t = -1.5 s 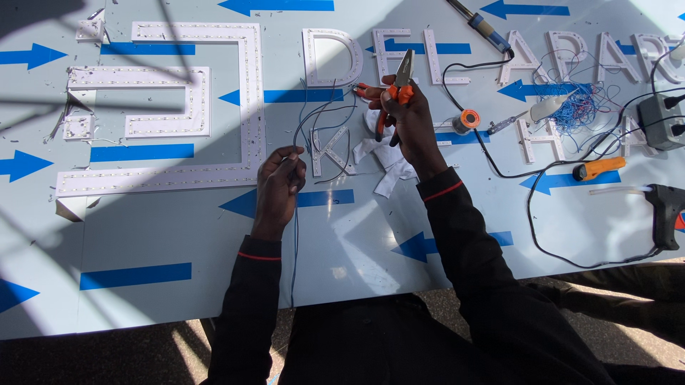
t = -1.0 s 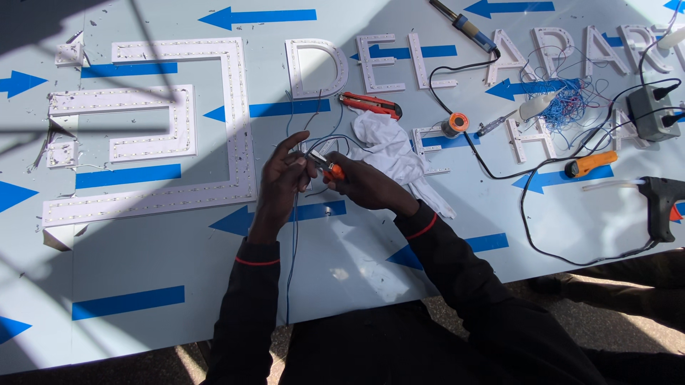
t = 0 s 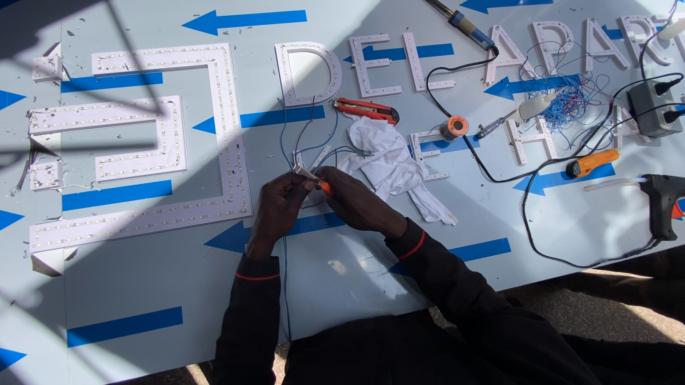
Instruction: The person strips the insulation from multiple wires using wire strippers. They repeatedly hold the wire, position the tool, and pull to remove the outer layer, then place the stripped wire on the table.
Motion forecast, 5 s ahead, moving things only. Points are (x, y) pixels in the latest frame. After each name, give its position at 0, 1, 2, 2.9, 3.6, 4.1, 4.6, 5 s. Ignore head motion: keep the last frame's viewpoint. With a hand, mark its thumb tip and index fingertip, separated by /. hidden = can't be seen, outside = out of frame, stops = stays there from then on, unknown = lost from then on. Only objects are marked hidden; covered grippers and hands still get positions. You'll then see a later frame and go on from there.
orange-handled pliers: (321, 185) (330, 178) (361, 190) (394, 104) (374, 132) (328, 165) (314, 174) (306, 184)
pair of thin blue and brown wires: (286, 244) (291, 241) (284, 226) (297, 240) (277, 216) (299, 227) (289, 241) (279, 256)
left hand: (311, 177)/(316, 185) (316, 171)/(322, 183) (282, 169)/(294, 157) (313, 193)/(326, 188) (262, 165)/(270, 156) (300, 165)/(300, 138) (295, 167)/(286, 147) (284, 176)/(294, 187)
right hand: (325, 196)/(312, 182) (320, 191)/(321, 186) (366, 200)/(339, 185) (358, 114)/(368, 98) (355, 139)/(359, 119) (331, 182)/(318, 159) (305, 184)/(302, 168) (304, 193)/(297, 183)

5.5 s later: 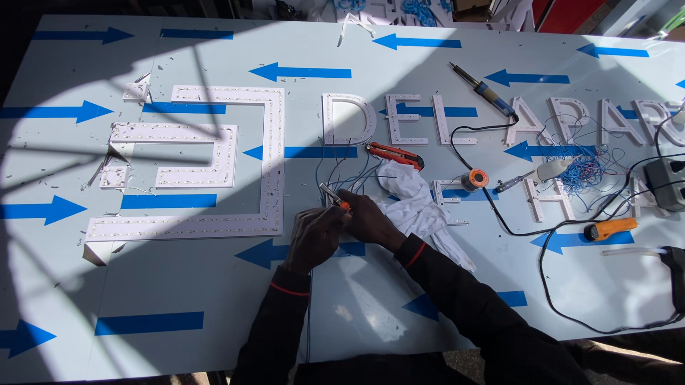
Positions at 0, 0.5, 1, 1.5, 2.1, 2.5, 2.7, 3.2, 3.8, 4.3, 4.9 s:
orange-handled pliers: (342, 204) (352, 185) (375, 198) (378, 206) (372, 196) (415, 141) (412, 147) (380, 173) (348, 189) (345, 196) (337, 203)
black sheathed cable: hidden hidden hidden hidden hidden hidden hidden (309, 328) (326, 312) (321, 314) (318, 320)
pair of thin blue and brown wires: (310, 283) (286, 263) (301, 253) (320, 256) (313, 265) (303, 274) (299, 286) (281, 240) (314, 239) (302, 244) (297, 252)
left hand: (345, 216)/(349, 222) (284, 194)/(295, 203) (308, 197)/(319, 206) (342, 191)/(349, 200) (342, 204)/(345, 220) (322, 229)/(335, 234) (316, 235)/(330, 233) (264, 183)/(278, 178) (325, 172)/(335, 156) (329, 186)/(327, 153) (328, 196)/(306, 159)
right hand: (334, 218)/(332, 208) (359, 193)/(343, 173) (376, 211)/(367, 199) (379, 218)/(368, 207) (345, 209)/(352, 196) (385, 144)/(397, 134) (380, 149)/(391, 141) (364, 184)/(368, 165) (347, 208)/(340, 185) (346, 213)/(336, 191) (334, 215)/(327, 198)

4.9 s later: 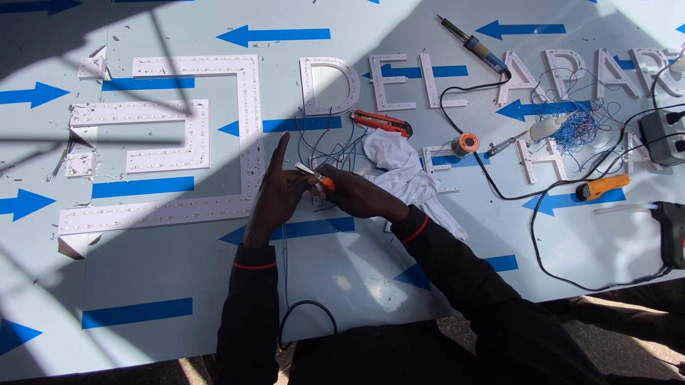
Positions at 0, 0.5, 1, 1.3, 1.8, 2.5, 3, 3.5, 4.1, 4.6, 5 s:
orange-handled pliers: (324, 182) (320, 180) (315, 183) (318, 179) (320, 180) (348, 166) (343, 162) (331, 146) (353, 122) (356, 150) (318, 179)
black sheathed cable: (312, 303) (313, 302) (311, 302) (311, 299) (317, 299) (317, 285) (317, 287) (324, 270) (331, 251) (321, 250) (318, 261)
pair of thin blue and brown wires: (286, 235) (288, 243) (282, 247) (284, 243) (292, 259) (295, 233) (297, 215) (310, 208) (317, 184) (278, 147) (303, 149)
left hand: (314, 176)/(289, 137) (301, 170)/(310, 172) (299, 177)/(307, 181) (300, 173)/(308, 178) (299, 178)/(310, 183) (293, 153)/(305, 156) (294, 148)/(308, 150) (287, 169)/(306, 159) (311, 190)/(324, 191) (285, 175)/(294, 173) (303, 175)/(312, 175)
right hand: (322, 195)/(314, 178) (323, 199)/(311, 168) (323, 197)/(308, 167) (317, 196)/(307, 167) (317, 192)/(311, 178) (355, 176)/(340, 158) (330, 178)/(327, 165) (307, 165)/(316, 143) (329, 142)/(337, 119) (348, 166)/(348, 143) (316, 196)/(303, 166)

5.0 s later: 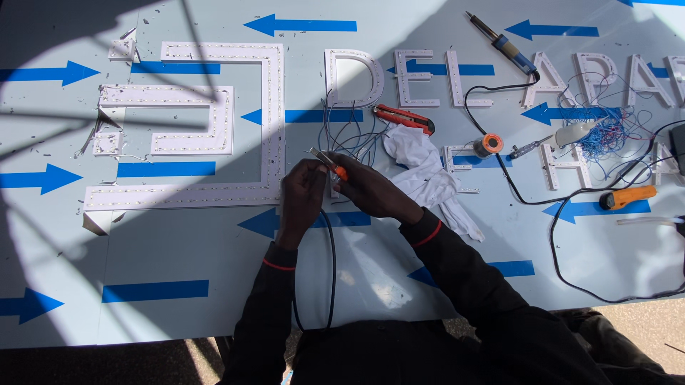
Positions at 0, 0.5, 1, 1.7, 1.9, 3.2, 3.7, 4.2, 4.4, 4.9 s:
orange-handled pliers: (337, 170) (336, 173) (330, 182) (341, 180) (347, 182) (331, 216) (327, 201) (341, 202) (354, 215) (393, 202)
black sheathed cable: (333, 251) (328, 258) (322, 255) (324, 247) (335, 262) (328, 260) (346, 268) (355, 276) (359, 287) (386, 301)
pair of thin blue and brown wires: (324, 139) (326, 143) (321, 151) (321, 149) (327, 156) (271, 133) (272, 159) (299, 180) (318, 194) (281, 177)
left hand: (323, 164)/(331, 165) (320, 168)/(328, 169) (308, 170)/(314, 178) (317, 170)/(322, 180) (333, 178)/(338, 185) (263, 139)/(281, 140) (269, 165)/(284, 164) (322, 201)/(326, 196) (334, 212)/(338, 214) (310, 206)/(325, 211)
right hand: (334, 186)/(323, 156) (323, 186)/(321, 169) (322, 193)/(317, 185) (332, 188)/(328, 182) (340, 192)/(338, 180) (324, 232)/(311, 211) (311, 216)/(306, 199) (327, 211)/(328, 193) (334, 216)/(337, 208) (375, 210)/(368, 198)

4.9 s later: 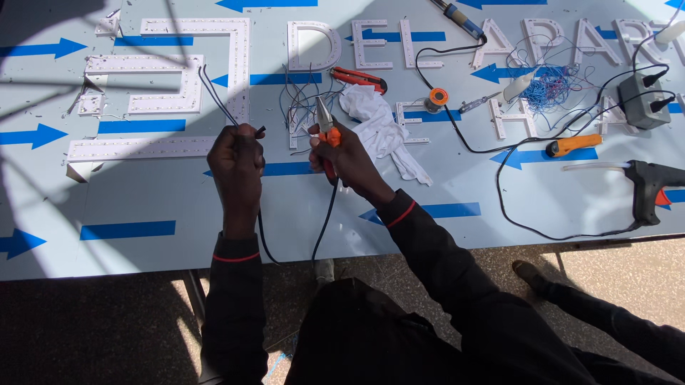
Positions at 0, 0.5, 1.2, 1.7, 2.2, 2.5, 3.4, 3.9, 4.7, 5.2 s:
orange-handled pliers: (330, 135) (451, 166) (333, 109) (347, 123) (338, 118) (337, 112) (382, 74) (404, 56) (373, 60) (373, 115)
black sheathed cable: (325, 222) (308, 229) (289, 205) (296, 193) (301, 192) (302, 178) (315, 192) (320, 166) (324, 151) (268, 154)
pair of thin blue and brown wires: (218, 99) (290, 118) (290, 105) (286, 83) (298, 75) (281, 56) (244, 69) (220, 76) (329, 200) (260, 177)
left hand: (247, 127)/(263, 137) (308, 146)/(320, 138) (298, 124)/(305, 118) (299, 100)/(309, 96) (311, 94)/(314, 88) (285, 69)/(299, 67) outside (133, 61)/(145, 82) (322, 153)/(338, 145) (241, 109)/(252, 98)
right hand: (312, 140)/(310, 134) (430, 180)/(417, 148) (320, 108)/(314, 106) (339, 132)/(339, 117) (335, 128)/(333, 112) (323, 119)/(327, 113) outside (394, 60)/(402, 54) (361, 67)/(367, 53) (350, 116)/(354, 108)

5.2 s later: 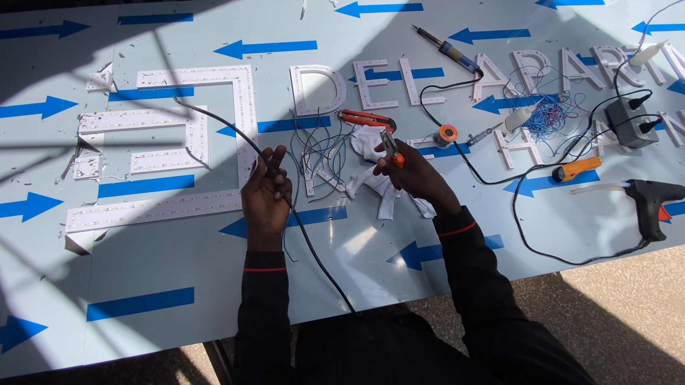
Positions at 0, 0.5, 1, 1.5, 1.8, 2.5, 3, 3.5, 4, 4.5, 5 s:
orange-handled pliers: (395, 158) (352, 180) (366, 177) (371, 174) (363, 184) (358, 184) (338, 147) (330, 146) (451, 177) (418, 119) (379, 172)
black sheathed cable: (290, 205) (322, 242) (331, 252) (332, 252) (333, 250) (330, 242) (322, 210) (306, 154) (360, 119) (391, 163) (355, 205)
pair of thin blue and brown wires: (284, 230) (306, 161) (330, 164) (332, 165) (329, 165) (329, 164) (274, 86) (255, 91) (285, 84) (376, 189) (331, 173)
left hand: (260, 161)/(270, 149) (330, 161)/(313, 153) (345, 170)/(341, 166) (347, 173)/(344, 169) (346, 171)/(342, 167) (335, 168)/(333, 162) (283, 91)/(294, 87) (269, 84)/(278, 83) (266, 52)/(274, 54) (382, 167)/(399, 180) (341, 168)/(354, 175)
right hand: (374, 162)/(373, 152) (346, 189)/(343, 169) (353, 180)/(356, 169) (356, 172)/(362, 167) (351, 190)/(353, 173) (346, 186)/(350, 180) (320, 167)/(326, 164) (328, 159)/(324, 152) (436, 190)/(441, 184) (400, 127)/(402, 123) (376, 184)/(364, 166)

